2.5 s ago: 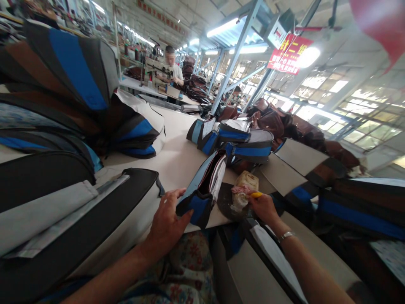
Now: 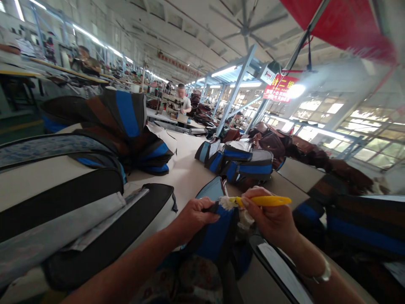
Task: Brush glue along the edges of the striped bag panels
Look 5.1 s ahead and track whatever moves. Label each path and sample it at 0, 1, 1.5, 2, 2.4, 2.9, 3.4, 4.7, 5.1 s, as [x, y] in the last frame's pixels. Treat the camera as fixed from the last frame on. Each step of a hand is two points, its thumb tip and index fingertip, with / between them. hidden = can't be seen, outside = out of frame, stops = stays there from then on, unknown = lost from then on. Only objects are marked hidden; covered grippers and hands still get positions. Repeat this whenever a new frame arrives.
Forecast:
yellow-handled glue brush: [253, 202] [266, 205] [268, 214] [265, 209] [253, 227] [212, 224] [223, 194] hidden hidden
striped bag panel with light blue lining: [214, 220] [216, 222] [214, 216] [211, 216] [211, 220] [203, 211] [198, 224] [219, 202] [201, 205]
left hand: [220, 220]/[221, 219] [224, 216]/[222, 220] [231, 226]/[231, 226] [232, 233]/[232, 234] [208, 204]/[208, 201] [201, 215]/[196, 200] [196, 206]/[199, 206] [211, 161]/[212, 161] [210, 165]/[207, 164]
right hand: [249, 199]/[248, 200] [258, 206]/[257, 202] [260, 210]/[258, 212] [250, 204]/[250, 209] [262, 206]/[260, 216] [221, 210]/[218, 218] [219, 191]/[218, 192] unknown

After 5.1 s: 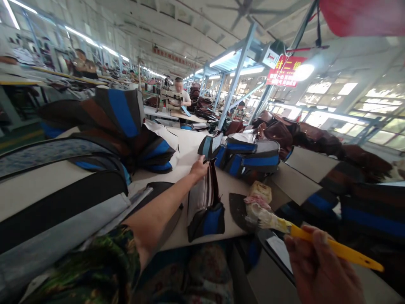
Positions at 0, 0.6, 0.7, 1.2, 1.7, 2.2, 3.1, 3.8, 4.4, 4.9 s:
yellow-handled glue brush: hidden [267, 213] [273, 206] [260, 184] [249, 199] [277, 192] [239, 209] [243, 234] [216, 228] [221, 181]
striped bag panel with light blue lining: [205, 201] [204, 201] [203, 201] [204, 215] [205, 215] [204, 213] [203, 210] [204, 222] [200, 212] [199, 219]
left hand: [212, 160]/[209, 158] [216, 220]/[216, 211] [215, 216]/[219, 213] [214, 224]/[218, 226] [211, 221]/[213, 218] [211, 217]/[215, 216] [216, 229]/[218, 227] [187, 202]/[193, 204] [194, 203]/[193, 196] [191, 203]/[196, 205]

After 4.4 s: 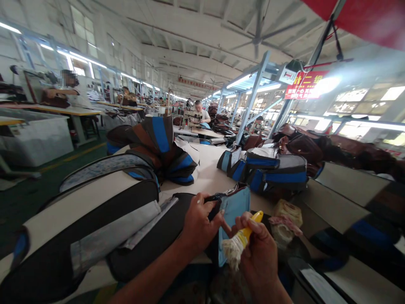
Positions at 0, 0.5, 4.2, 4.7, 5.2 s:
yellow-handled glue brush: [244, 236] [246, 192] hidden hidden hidden
striped bag panel with light blue lining: [228, 220] [227, 226] [268, 152] stops
striped bag panel with light blue lining: [154, 235] [154, 235] hidden [206, 206] [210, 201]
left hand: [221, 212]/[219, 206] [218, 211]/[223, 214] unknown
right hand: [250, 222]/[249, 230] [244, 183]/[247, 190] unknown

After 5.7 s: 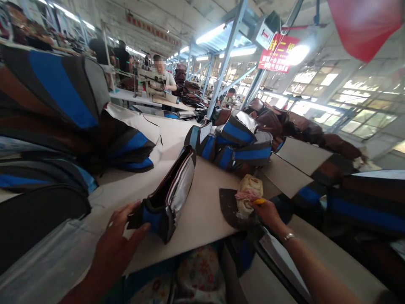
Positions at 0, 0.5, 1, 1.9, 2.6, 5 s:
yellow-handled glue brush: [256, 202] [260, 212] [258, 214] [251, 225] [283, 232] hidden
striped bag panel with light blue lining: [170, 194] [180, 200] [183, 216] [185, 231] [187, 234] [189, 247]
left hand: [145, 222]/[138, 204] [175, 216]/[181, 210] [192, 225]/[199, 221] [207, 242]/[215, 241] [204, 237]/[209, 237] [166, 221]/[174, 211]
right hand: [250, 201]/[251, 202] [254, 211]/[252, 209] unknown

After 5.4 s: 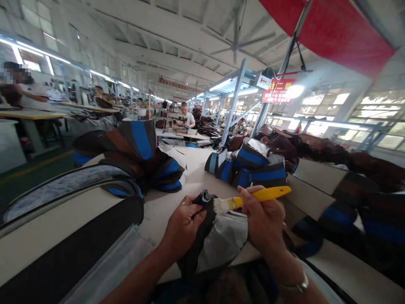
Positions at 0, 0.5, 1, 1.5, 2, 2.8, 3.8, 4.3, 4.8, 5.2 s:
yellow-handled glue brush: [250, 198] [243, 185] [289, 193] [273, 223] [262, 209] [250, 210] [234, 212] [250, 203] [232, 207] [223, 206]
striped bag panel with light blue lining: [214, 235] [211, 236] [208, 218] [192, 209] [194, 226] [195, 232] [198, 235] [196, 230] [201, 228] [200, 227]
left hand: [205, 210]/[212, 212] [199, 214]/[208, 214] [189, 185]/[191, 183] [217, 239]/[199, 219] [209, 232]/[206, 243] [208, 242]/[208, 244] [216, 242]/[212, 254] [216, 244]/[214, 247] [220, 248]/[221, 249] [223, 251]/[220, 260]
right hand: [243, 191]/[242, 196] [231, 182]/[230, 188] [285, 185]/[282, 190] [270, 216]/[273, 219] [255, 204]/[257, 207] [230, 213]/[230, 216] [226, 209]/[229, 214] [232, 204]/[237, 211] [223, 217]/[230, 224] [216, 219]/[225, 225]

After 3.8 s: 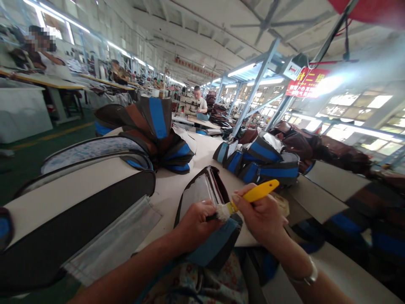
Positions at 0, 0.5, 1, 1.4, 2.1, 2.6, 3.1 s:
yellow-handled glue brush: [247, 198] [264, 192] [244, 193] [234, 191] [275, 238] [282, 221] [245, 223]
striped bag panel with light blue lining: [208, 213] [205, 209] [209, 207] [208, 206] [205, 206] [207, 206] [195, 211]
left hand: [224, 222]/[219, 231] [223, 224]/[221, 226] [226, 228]/[226, 229] [228, 231]/[224, 238] [222, 224]/[216, 225] [213, 217]/[214, 218] [180, 223]/[185, 219]
right hand: [240, 194]/[241, 198] [246, 189]/[249, 197] [234, 201]/[240, 208] [226, 202]/[234, 208] [274, 216]/[273, 226] [281, 212]/[281, 219] [247, 218]/[245, 220]

